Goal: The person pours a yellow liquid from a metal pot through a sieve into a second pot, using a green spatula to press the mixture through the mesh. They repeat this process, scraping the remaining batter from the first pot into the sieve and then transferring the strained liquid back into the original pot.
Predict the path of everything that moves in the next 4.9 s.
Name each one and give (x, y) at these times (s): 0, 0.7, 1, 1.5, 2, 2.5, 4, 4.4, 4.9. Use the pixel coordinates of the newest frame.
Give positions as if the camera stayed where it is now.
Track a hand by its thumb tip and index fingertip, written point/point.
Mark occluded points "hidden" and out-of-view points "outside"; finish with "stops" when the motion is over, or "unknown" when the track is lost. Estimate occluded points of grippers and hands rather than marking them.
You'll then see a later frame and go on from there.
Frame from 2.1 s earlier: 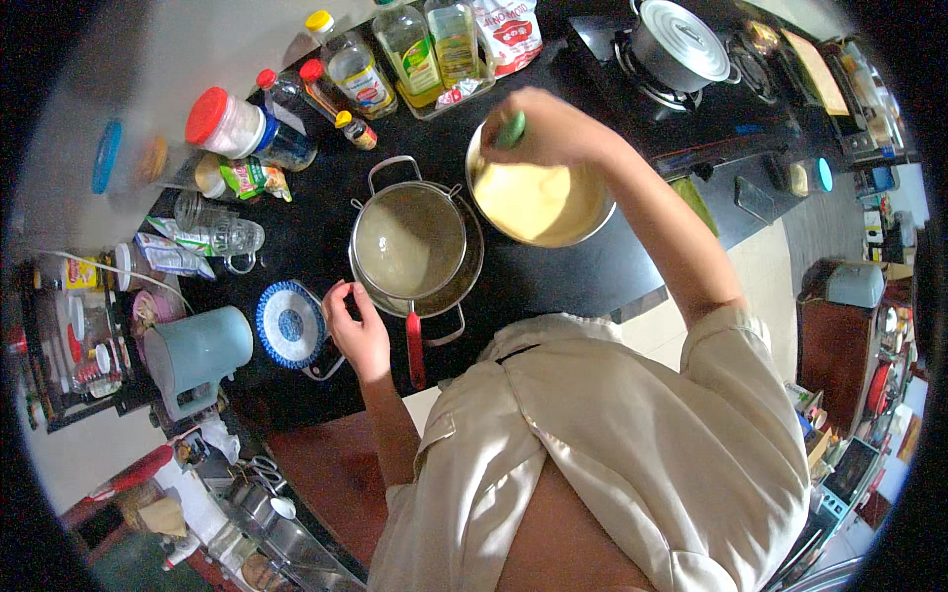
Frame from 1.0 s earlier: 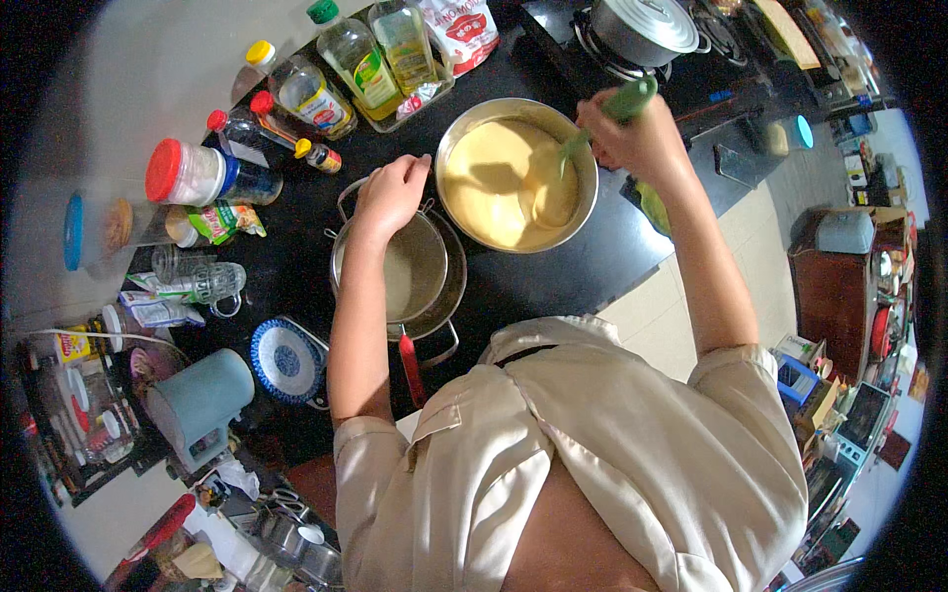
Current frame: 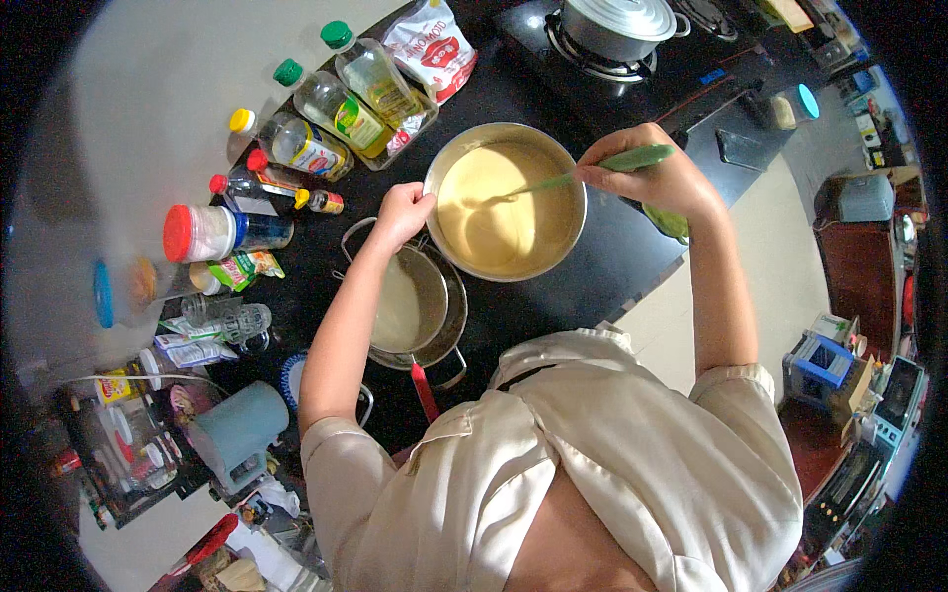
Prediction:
large steel mixing pot without handles: (505, 201) (529, 188) (523, 179) (372, 272) (290, 388) (289, 383) (289, 385) (283, 389) (279, 392)
green silicone spatula: (575, 176) (620, 168) (652, 159) (518, 189) (408, 267) (460, 270) (445, 288) stops
left hand: (434, 195)/(432, 207) (449, 192)/(440, 207) (435, 191)/(427, 209) (272, 306)/(278, 311) (236, 418)/(242, 428) (237, 408)/(242, 428) (233, 402)/(231, 418) (226, 401)/(225, 418) (220, 395)/(219, 412)
right hand: (591, 184)/(587, 172) (610, 161)/(618, 164) (658, 140)/(649, 149) (603, 159)/(558, 170) (468, 225)/(435, 243) (488, 255)/(477, 263) (498, 307)/(494, 289) stops

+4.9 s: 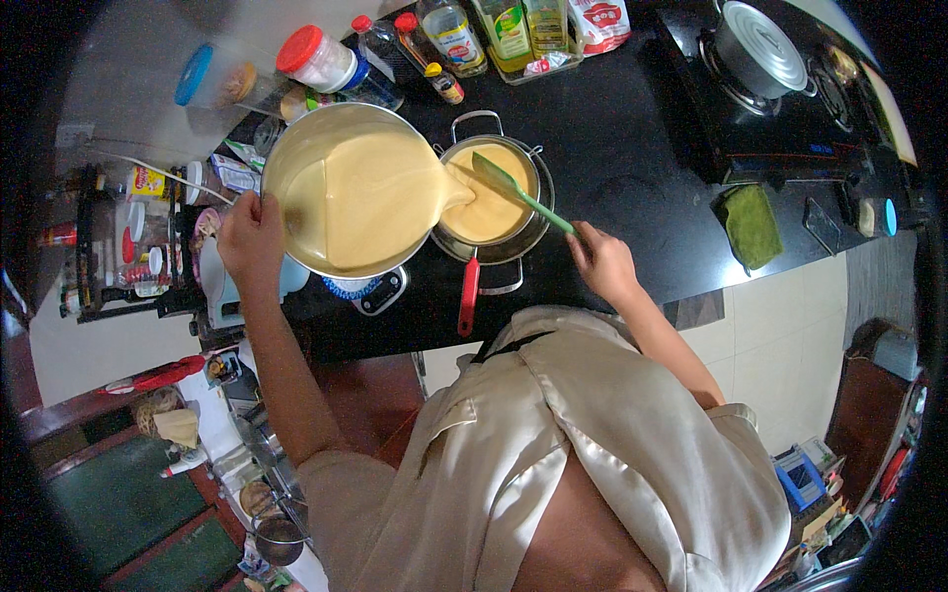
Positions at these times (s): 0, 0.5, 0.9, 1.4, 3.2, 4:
large steel mixing pot without handles: (351, 191) (358, 181) (364, 172) (367, 162) (379, 161) (368, 153)
left hand: (270, 195)/(257, 214) (275, 181)/(266, 210) (282, 163)/(276, 198) (286, 158)/(288, 188) (302, 170)/(292, 145) (314, 173)/(315, 169)

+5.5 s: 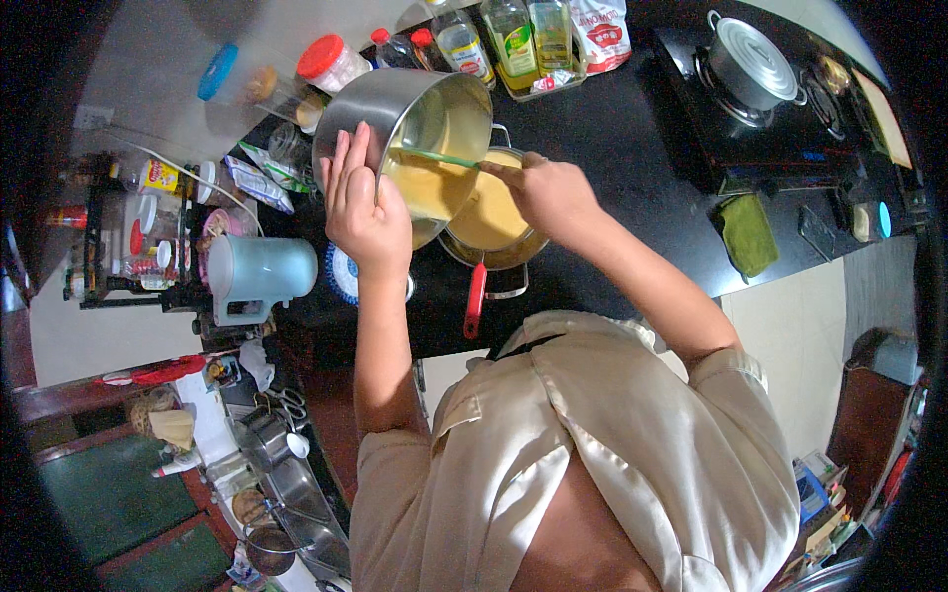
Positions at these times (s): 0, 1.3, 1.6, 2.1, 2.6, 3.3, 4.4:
large steel mixing pot without handles: (403, 151) (422, 148) (423, 153) (422, 152) (434, 154) (449, 153) (445, 134)
green silicone spatula: (456, 161) (497, 103) (492, 126) (453, 122) (471, 97) (523, 96) (474, 235)
left hand: (378, 168)/(382, 168) (391, 171)/(396, 184) (375, 170)/(382, 176) (367, 166)/(374, 135) (386, 164)/(394, 145) (407, 162)/(414, 163) (418, 169)/(421, 174)
right hand: (519, 177)/(489, 154) (552, 160)/(525, 119) (536, 164)/(524, 141) (503, 125)/(509, 121) (511, 121)/(517, 120) (538, 133)/(539, 128) (514, 267)/(506, 252)

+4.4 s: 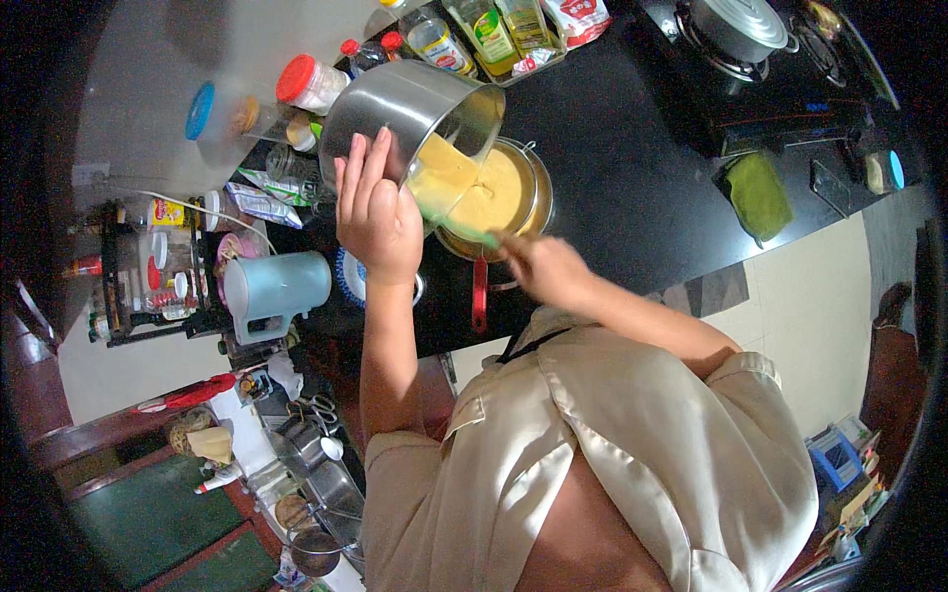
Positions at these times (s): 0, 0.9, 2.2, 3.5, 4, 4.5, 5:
large steel mixing pot without handles: (412, 141) (421, 149) (409, 164) (391, 150) (381, 161) (410, 134) (379, 147)
green silicone spatula: (465, 231) (461, 248) (487, 187) (525, 206) (519, 178) (512, 204) (522, 171)
left hand: (391, 179)/(395, 183) (401, 188)/(401, 204) (387, 177)/(389, 186) (352, 176)/(358, 180) (344, 179)/(350, 177) (359, 156)/(367, 160) (334, 177)/(330, 140)
right hand: (509, 259)/(501, 244) (505, 269)/(493, 242) (528, 216)/(529, 209) (587, 218)/(576, 206) (589, 201)/(579, 189) (576, 213)/(560, 204) (585, 189)/(574, 181)

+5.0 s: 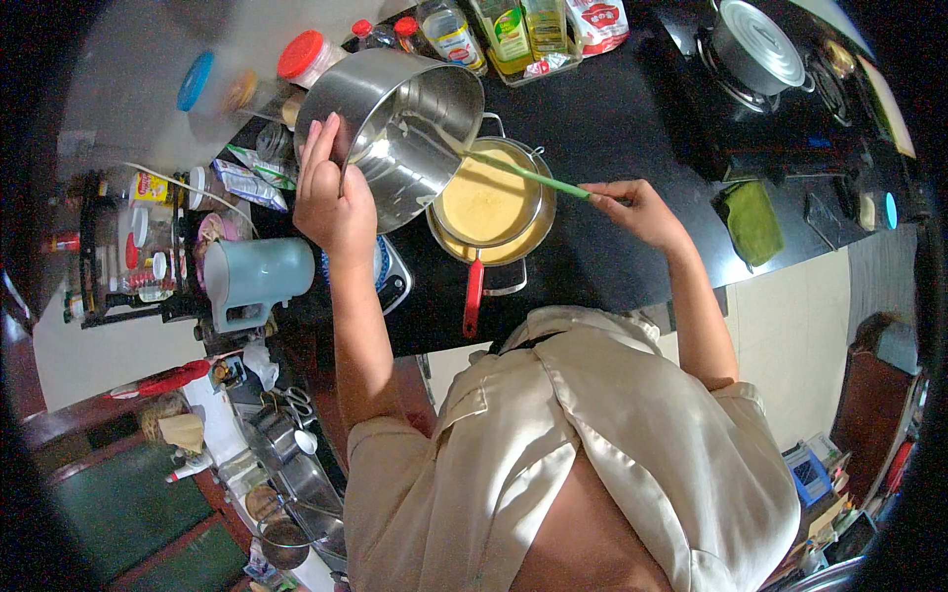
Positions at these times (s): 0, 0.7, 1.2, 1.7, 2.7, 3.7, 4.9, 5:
large steel mixing pot without handles: (391, 138) (394, 133) (408, 126) (413, 114) (321, 237) (645, 134) (636, 142) (636, 142)
green silicone spatula: (530, 176) (541, 173) (512, 217) (519, 211) (535, 193) (743, 128) (577, 156) (556, 168)
left hand: (339, 165)/(339, 124) (332, 155)/(324, 108) (351, 150)/(340, 115) (356, 144)/(359, 164) (277, 294)/(249, 293) (567, 111)/(560, 80) (473, 276)/(498, 306) (477, 274)/(497, 306)
right hand: (593, 201)/(582, 192) (591, 199)/(582, 190) (569, 231)/(558, 220) (575, 230)/(563, 223) (583, 217)/(571, 213) (786, 175)/(773, 181) (639, 190)/(640, 201) (617, 197)/(624, 203)

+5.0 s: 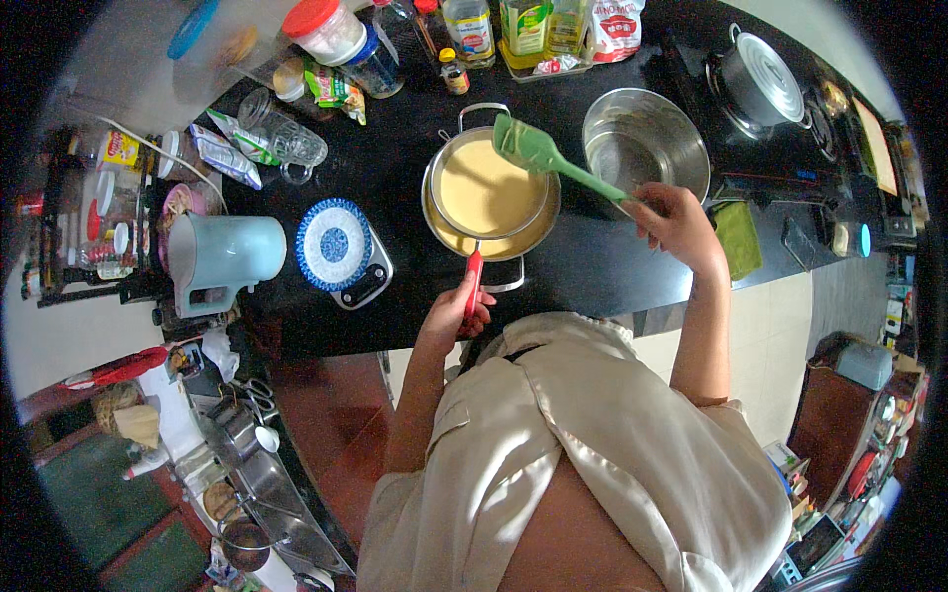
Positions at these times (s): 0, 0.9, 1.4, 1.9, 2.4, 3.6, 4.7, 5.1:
green silicone spatula: (570, 169) (566, 157) (567, 148) (564, 137) (558, 152) (575, 193) (534, 223) (531, 225)
metal sieve with red handle: (489, 184) (486, 176) (483, 174) (468, 168) (474, 170) (479, 177) stops
left hand: (467, 270)/(485, 304) (453, 260)/(460, 295) (445, 269)/(455, 303) (436, 272)/(452, 305) (455, 275)/(471, 302) (457, 278)/(472, 303) (468, 274)/(484, 297) (468, 273)/(484, 297)
right hand: (630, 204)/(632, 211) (632, 215)/(631, 204) (636, 207)/(633, 196) (644, 191)/(636, 174) (626, 186)/(619, 160) (594, 180)/(594, 193) (542, 212)/(557, 223) (535, 214)/(555, 225)

